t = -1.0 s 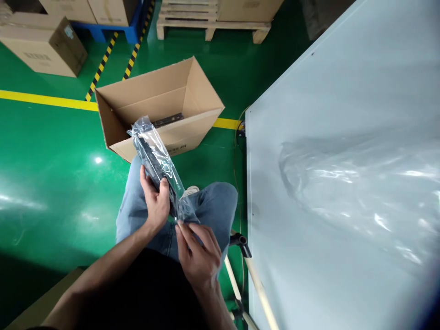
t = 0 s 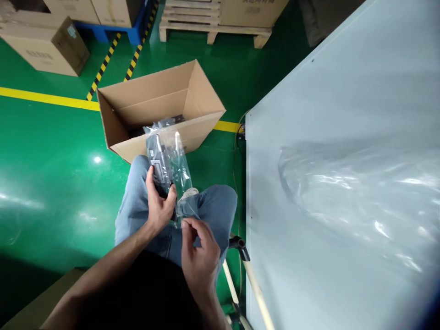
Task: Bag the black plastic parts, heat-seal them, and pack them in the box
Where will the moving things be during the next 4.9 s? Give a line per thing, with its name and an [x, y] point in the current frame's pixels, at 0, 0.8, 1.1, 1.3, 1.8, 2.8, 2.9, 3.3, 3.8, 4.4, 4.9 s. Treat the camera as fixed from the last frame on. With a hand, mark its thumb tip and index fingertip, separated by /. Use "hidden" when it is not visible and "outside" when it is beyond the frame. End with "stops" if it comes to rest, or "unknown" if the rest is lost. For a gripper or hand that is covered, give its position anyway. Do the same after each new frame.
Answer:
black plastic part: [161, 174] [172, 199] [175, 202] [174, 208] [179, 201] [183, 228] [185, 225] [188, 232] [189, 232] [191, 234] [195, 234]
clear plastic bag: [170, 172] [181, 199] [183, 202] [181, 202] [190, 201] [199, 230] [199, 230] [202, 223] [202, 227] [203, 232] [208, 230]
left hand: [173, 183]/[150, 165] [176, 192]/[179, 179] [180, 193]/[187, 186] [179, 193]/[190, 205] [179, 201]/[188, 185] [183, 201]/[183, 207] [182, 199]/[181, 206] [189, 214]/[189, 208] unknown
right hand: [185, 221]/[180, 220] [189, 207]/[184, 214] [190, 209]/[184, 211] [194, 211]/[187, 216] [202, 229]/[205, 201] [205, 221]/[197, 219] [206, 223]/[198, 221] [204, 234]/[194, 231] [206, 234]/[207, 218] [216, 221]/[209, 218] [205, 229]/[198, 227]

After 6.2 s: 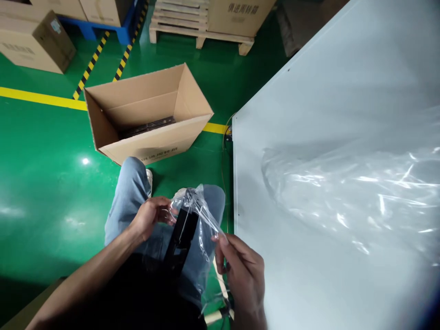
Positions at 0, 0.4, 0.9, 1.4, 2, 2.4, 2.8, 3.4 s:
black plastic part: [181, 237] [182, 235] [187, 231] [179, 231] [170, 227] [154, 199] [137, 191] [119, 189]
clear plastic bag: [191, 235] [194, 235] [197, 231] [195, 229] [191, 228] [170, 177] [145, 168] [131, 179]
left hand: [169, 200]/[169, 204] [170, 199]/[168, 203] [188, 220]/[182, 207] [180, 207]/[174, 200] [173, 212]/[170, 197] [151, 176]/[146, 170] [125, 169]/[121, 168] [106, 176]/[103, 177]
right hand: [220, 233]/[209, 239] [231, 231]/[221, 239] [224, 226]/[216, 233] [241, 214]/[231, 217] [240, 182]/[236, 184] [208, 197]/[218, 179] unknown

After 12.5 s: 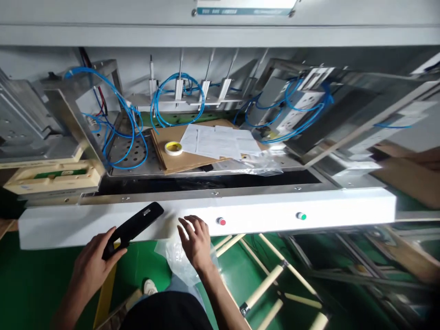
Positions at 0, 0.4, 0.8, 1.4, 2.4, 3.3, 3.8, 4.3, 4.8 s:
black plastic part: [133, 228] [185, 204] [191, 204] [190, 202] [185, 201] [184, 204] [188, 203] [187, 204] [185, 207]
left hand: [124, 245]/[119, 225] [170, 211]/[169, 195] [176, 210]/[177, 196] [165, 207]/[161, 191] [149, 209]/[151, 209] [148, 208]/[147, 204] [173, 214]/[177, 199] [170, 212]/[176, 203] [172, 214]/[174, 210]
right hand: [181, 225]/[177, 218] [193, 222]/[187, 215] [195, 224]/[188, 218] [196, 222]/[189, 216] [215, 213]/[208, 206] [210, 202]/[206, 195] [213, 199]/[208, 195] [193, 212]/[183, 202] [194, 211]/[188, 205]

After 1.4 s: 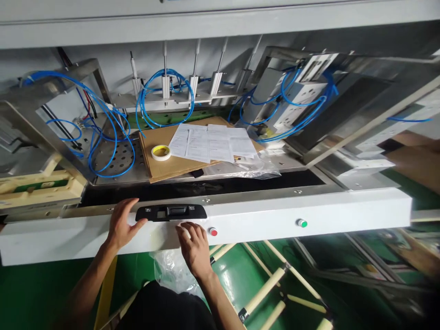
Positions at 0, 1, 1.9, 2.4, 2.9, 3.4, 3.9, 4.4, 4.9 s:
clear plastic bag: hidden hidden hidden hidden hidden [204, 215] [202, 198] [201, 201] [197, 202]
left hand: [146, 218]/[142, 201] [129, 220]/[132, 220] [128, 220]/[127, 216] [157, 224]/[161, 208] [154, 222]/[161, 212] [155, 225]/[157, 220] [157, 205]/[155, 204] [156, 222]/[157, 207] [154, 213]/[155, 211]
right hand: [180, 233]/[173, 226] [201, 223]/[193, 215] [196, 210]/[193, 202] [199, 207]/[194, 203] [178, 221]/[166, 212] [178, 221]/[172, 215] [175, 205]/[174, 202] [174, 204]/[175, 203] [186, 227]/[183, 229]

